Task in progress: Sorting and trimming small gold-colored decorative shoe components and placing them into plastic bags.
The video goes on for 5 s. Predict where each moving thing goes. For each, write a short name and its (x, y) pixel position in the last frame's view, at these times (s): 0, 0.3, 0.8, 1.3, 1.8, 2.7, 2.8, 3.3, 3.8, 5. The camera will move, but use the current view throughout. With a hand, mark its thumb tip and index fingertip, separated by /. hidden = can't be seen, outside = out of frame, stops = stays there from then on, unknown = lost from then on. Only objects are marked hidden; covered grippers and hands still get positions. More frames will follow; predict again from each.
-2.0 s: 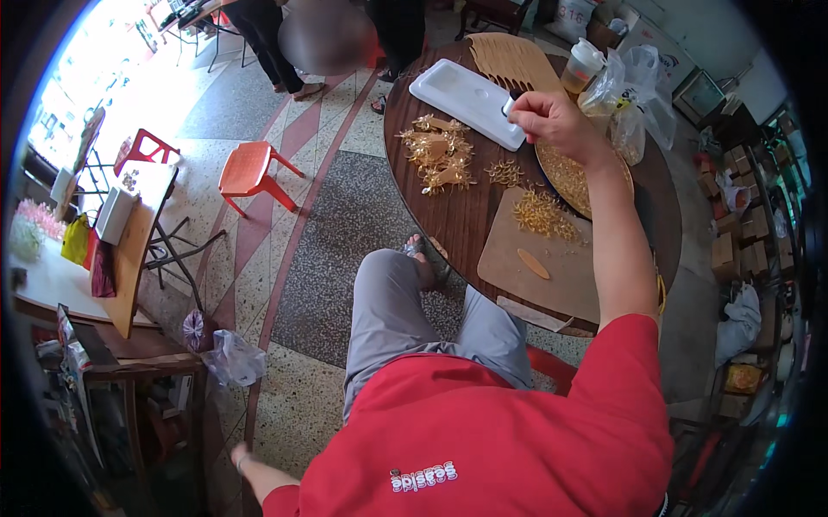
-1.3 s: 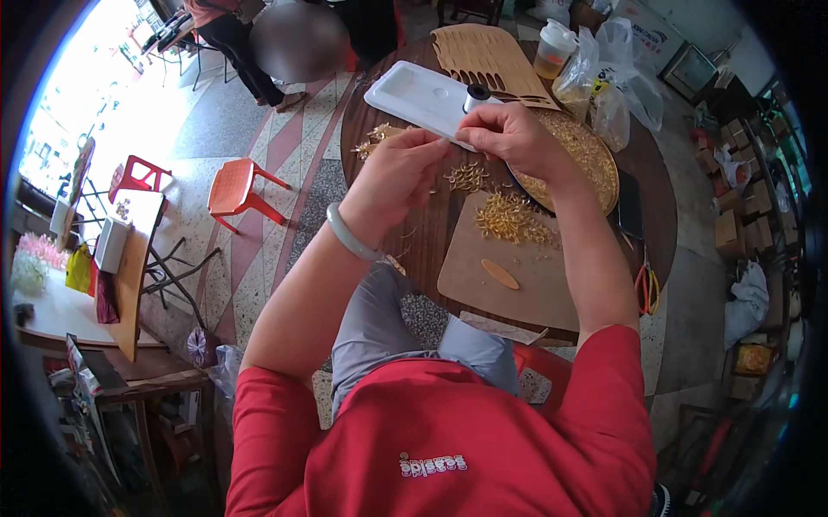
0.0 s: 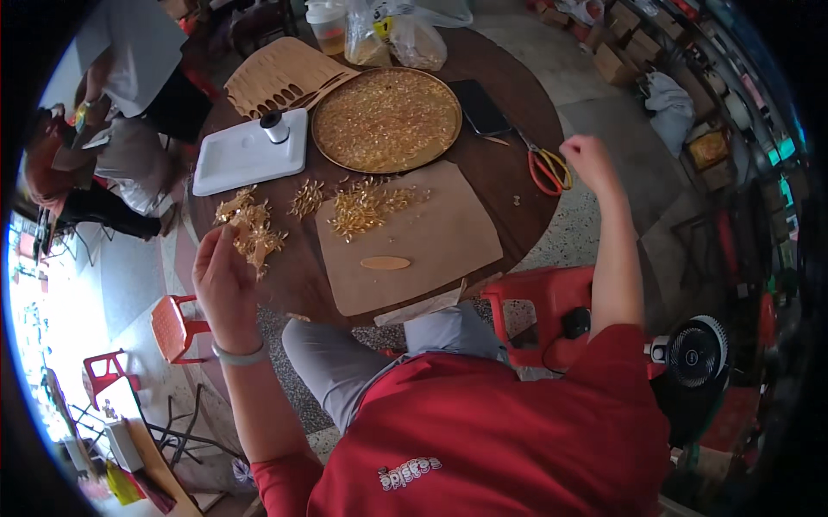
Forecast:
red and yellow handled scissors: (543, 164) (547, 167) (444, 199) (311, 235) (355, 211) (536, 107) stops
thin length of thread: (229, 227) (229, 227) (189, 245) (193, 247) (197, 248) (149, 483) (154, 482) (289, 422) (350, 443) (339, 404)
left hand: (223, 231)/(228, 226) (223, 234)/(229, 233) (184, 251)/(191, 246) unknown
right hand: (564, 145)/(569, 145) (551, 174)/(562, 173) (436, 216)/(424, 231) (265, 244)/(269, 272) (318, 243)/(318, 250) (552, 86)/(554, 83) (590, 92)/(584, 81) outside (370, 439)/(357, 440) (358, 397)/(355, 397)

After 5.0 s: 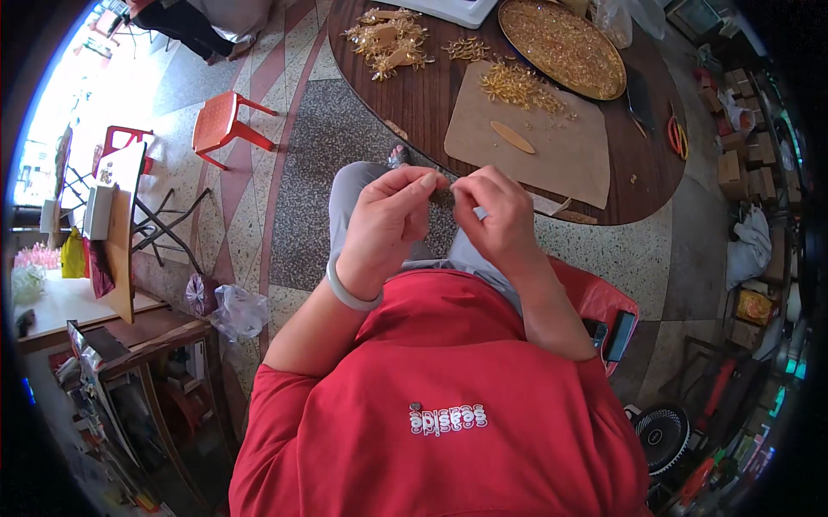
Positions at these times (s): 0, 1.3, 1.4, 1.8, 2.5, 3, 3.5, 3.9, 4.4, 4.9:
thin length of thread: (445, 182) (443, 179) (442, 177) (436, 179) (432, 171) (434, 166) (427, 165) (416, 162) (415, 160) (425, 160)
left hand: (427, 178)/(439, 182) (435, 180)/(437, 181) (432, 179)/(433, 179) (424, 182)/(424, 183) (421, 174)/(429, 180) (423, 173)/(424, 166) (421, 169)/(420, 165) (410, 160)/(412, 160) (408, 163)/(408, 162) (412, 163)/(418, 164)
right hand: (466, 193)/(466, 189) (454, 188)/(453, 178) (451, 185)/(450, 177) (448, 185)/(446, 177) (444, 175)/(438, 175) (443, 171)/(435, 169) (442, 172)/(432, 169) (431, 172)/(432, 162) (429, 169)/(428, 158) (442, 163)/(442, 160)

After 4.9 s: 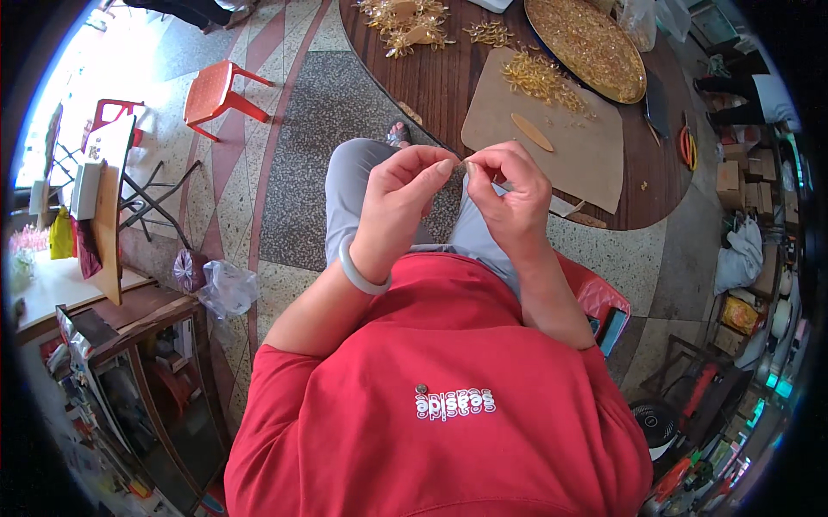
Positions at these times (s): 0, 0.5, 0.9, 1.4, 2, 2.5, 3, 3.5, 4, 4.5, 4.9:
thin length of thread: (461, 163) (486, 158) (487, 144) (471, 168) (497, 163) (542, 162) (526, 156) (543, 165) (540, 159) stops
left hand: (447, 166)/(452, 166) (462, 167)/(465, 171) (457, 164)/(462, 165) (456, 173)/(456, 175) (472, 176)/(473, 177) (526, 168)/(529, 170) (517, 141)/(524, 145) (537, 175)/(535, 173) (535, 162)/(534, 163) stops
right hand: (479, 168)/(479, 165) (514, 155)/(515, 152) (521, 152)/(521, 141) (496, 172)/(497, 163) (533, 159)/(529, 155) (563, 163)/(564, 158) (540, 178)/(545, 173) (555, 161)/(558, 156) (547, 168)/(545, 157) (547, 157)/(546, 157) (542, 159)/(542, 159)

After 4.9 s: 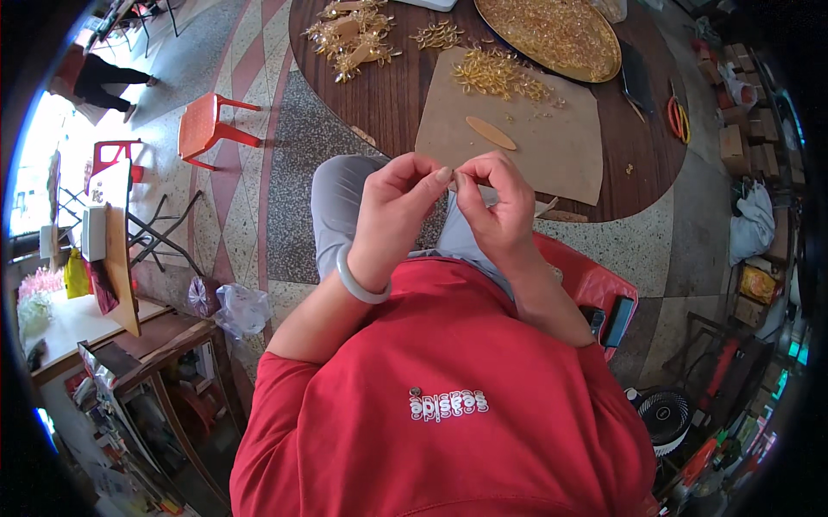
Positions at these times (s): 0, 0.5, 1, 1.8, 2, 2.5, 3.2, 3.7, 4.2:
thin length of thread: (454, 173) (452, 171) (441, 173) (439, 183) (445, 183) (451, 183) (445, 187) (444, 182) (446, 191)
left hand: (447, 178)/(448, 183) (441, 180)/(441, 175) (431, 170)/(436, 176) (431, 183)/(436, 183) (435, 187)/(441, 187) (441, 185)/(448, 187) (437, 193)/(436, 192) (430, 191)/(439, 187) (414, 189)/(435, 190)
right hand: (461, 175)/(464, 175) (461, 176)/(451, 180) (458, 184)/(460, 174) (455, 188)/(453, 184) (461, 189)/(459, 185) (467, 190)/(465, 184) (461, 188)/(458, 186) (461, 186)/(458, 183) (466, 192)/(466, 191)

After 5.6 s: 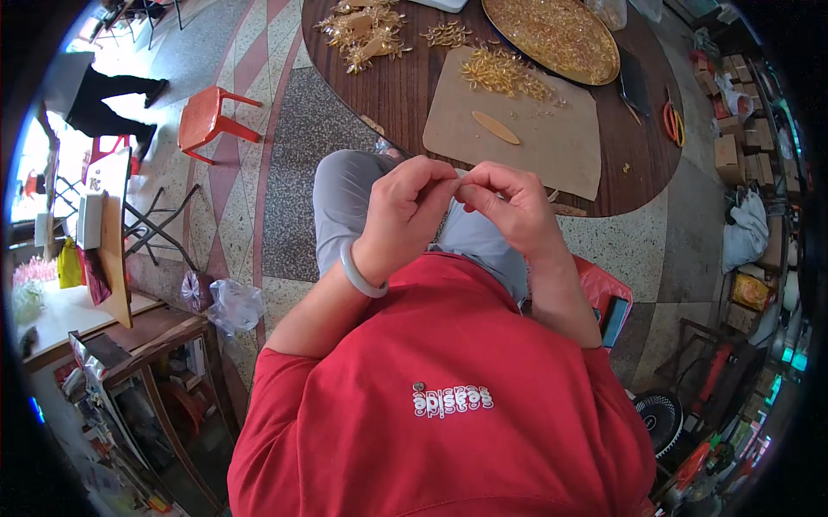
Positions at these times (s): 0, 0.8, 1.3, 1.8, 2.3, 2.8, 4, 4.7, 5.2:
thin length of thread: (458, 184) (451, 164) (447, 165) (441, 164) (448, 161) (460, 157) (459, 155) (467, 156) (483, 168)
left hand: (454, 185)/(451, 180) (442, 157)/(446, 164) (434, 160)/(433, 167) (436, 158)/(440, 164) (442, 159)/(444, 163) (447, 168)/(453, 160) (445, 164)/(450, 156) (447, 166)/(449, 159) (477, 171)/(479, 175)
right hand: (467, 192)/(467, 195) (465, 172)/(467, 169) (472, 166)/(472, 155) (448, 184)/(448, 173) (463, 173)/(464, 164) (474, 164)/(474, 161) (471, 162)/(472, 159) (491, 156)/(492, 158) (498, 169)/(494, 168)

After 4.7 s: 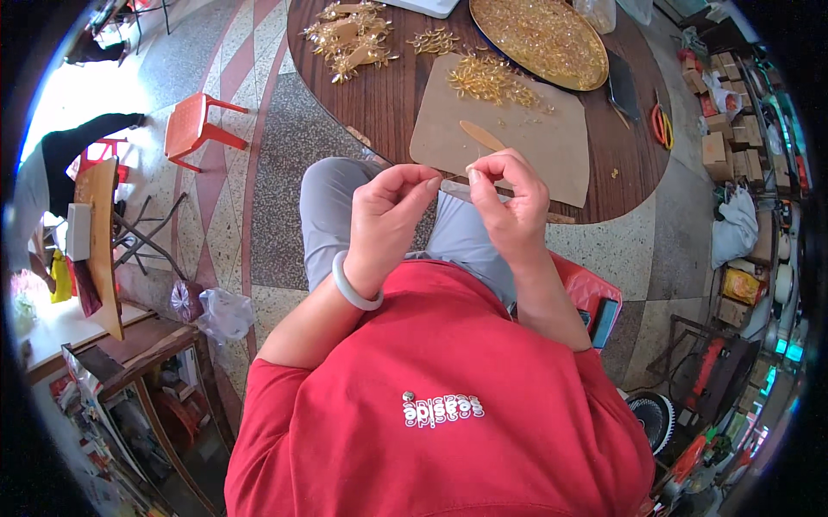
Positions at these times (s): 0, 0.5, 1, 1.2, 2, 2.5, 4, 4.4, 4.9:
thin length of thread: (455, 174) (472, 186) (482, 198) (482, 192) (478, 177) (470, 171) (454, 160) (449, 161) (438, 165)
left hand: (435, 185)/(437, 177) (465, 191)/(467, 194) (469, 200)/(472, 205) (461, 194)/(467, 200) (467, 187)/(470, 183) (464, 173)/(465, 177) (438, 157)/(444, 161) (435, 156)/(440, 158) (428, 157)/(432, 160)
right hand: (479, 174)/(481, 176) (487, 188)/(483, 187) (501, 193)/(495, 192) (502, 191)/(502, 189) (490, 174)/(493, 172) (478, 176)/(475, 168) (466, 166)/(461, 165) (458, 171)/(454, 171) (449, 176)/(445, 174)

